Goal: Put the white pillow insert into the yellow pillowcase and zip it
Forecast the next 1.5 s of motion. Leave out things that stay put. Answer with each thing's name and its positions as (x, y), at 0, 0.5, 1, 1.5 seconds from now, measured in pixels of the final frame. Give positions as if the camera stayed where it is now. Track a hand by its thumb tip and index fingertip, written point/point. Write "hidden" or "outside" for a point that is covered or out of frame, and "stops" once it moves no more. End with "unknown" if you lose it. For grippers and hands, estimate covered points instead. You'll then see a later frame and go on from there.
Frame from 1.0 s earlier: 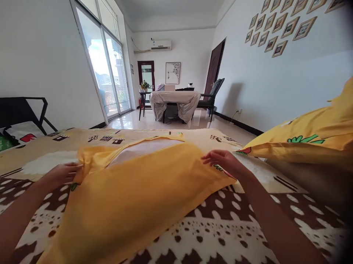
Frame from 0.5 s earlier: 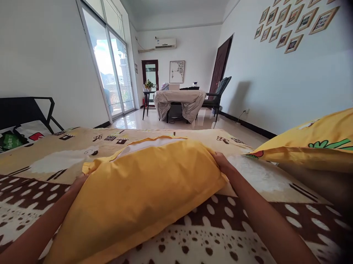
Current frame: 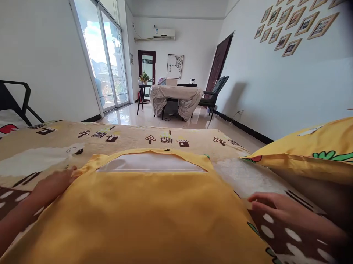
yellow pillowcase: (148, 209) (151, 202) (163, 202) (168, 205)
white pillow insert: (150, 164) (149, 169) (166, 172) (170, 168)
left hand: (87, 170)/(86, 168) (121, 185)/(118, 190) (112, 185)/(112, 181) (152, 173)/(151, 175)
right hand: (248, 202)/(248, 206) (183, 174)/(189, 184) (212, 174)/(214, 178) (204, 164)/(202, 161)

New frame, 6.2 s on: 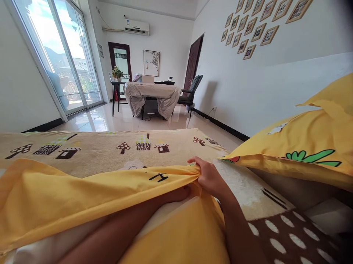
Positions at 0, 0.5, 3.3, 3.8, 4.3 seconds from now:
right hand: (198, 178)/(188, 165) (195, 173)/(188, 169) (197, 178)/(184, 170) (190, 173)/(183, 171) (190, 172)/(183, 170)

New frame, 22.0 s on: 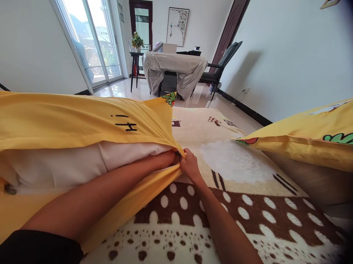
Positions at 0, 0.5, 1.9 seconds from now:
yellow pillowcase: (94, 132) (92, 132) (90, 125)

